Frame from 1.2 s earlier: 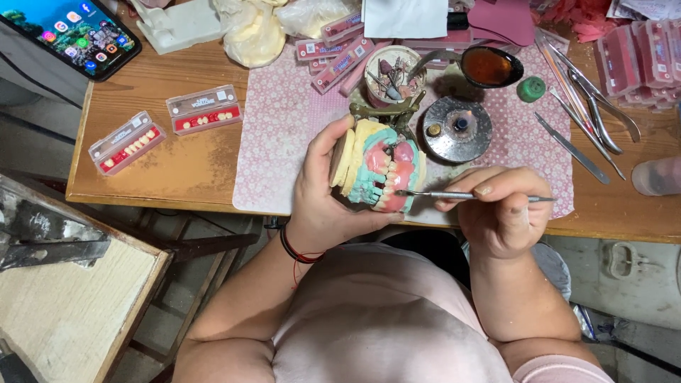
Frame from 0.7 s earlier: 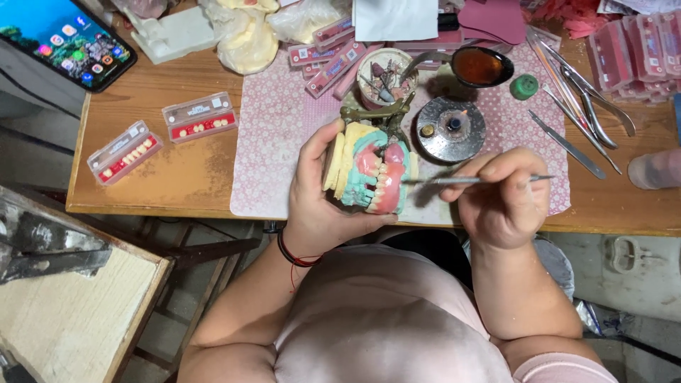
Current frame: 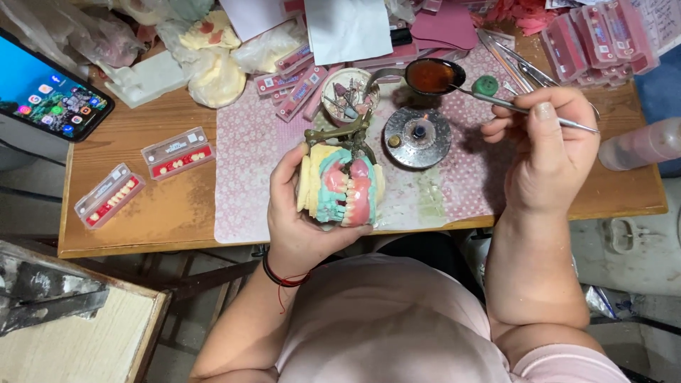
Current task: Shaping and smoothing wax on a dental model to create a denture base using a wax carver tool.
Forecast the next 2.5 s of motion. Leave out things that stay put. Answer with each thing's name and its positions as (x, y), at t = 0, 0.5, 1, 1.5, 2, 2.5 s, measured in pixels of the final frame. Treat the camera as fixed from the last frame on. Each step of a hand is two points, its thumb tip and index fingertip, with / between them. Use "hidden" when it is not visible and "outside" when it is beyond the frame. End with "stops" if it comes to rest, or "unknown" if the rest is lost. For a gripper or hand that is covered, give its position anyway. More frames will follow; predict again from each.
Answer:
dental model on articulator: (339, 181) (338, 182) (336, 189) (358, 194) (351, 220) (344, 188)
metal wax carver: (521, 110) (427, 171) (409, 156) (426, 138) (390, 170) (416, 146)
left hand: (369, 229)/(301, 148) (368, 223)/(295, 151) (378, 231)/(293, 204) (279, 216)/(271, 207) (308, 190)/(322, 180) (296, 173)/(323, 144)
right hand: (538, 102)/(525, 102) (415, 191)/(423, 189) (337, 255)/(394, 201) (375, 241)/(415, 191) (369, 259)/(386, 217) (375, 227)/(406, 193)

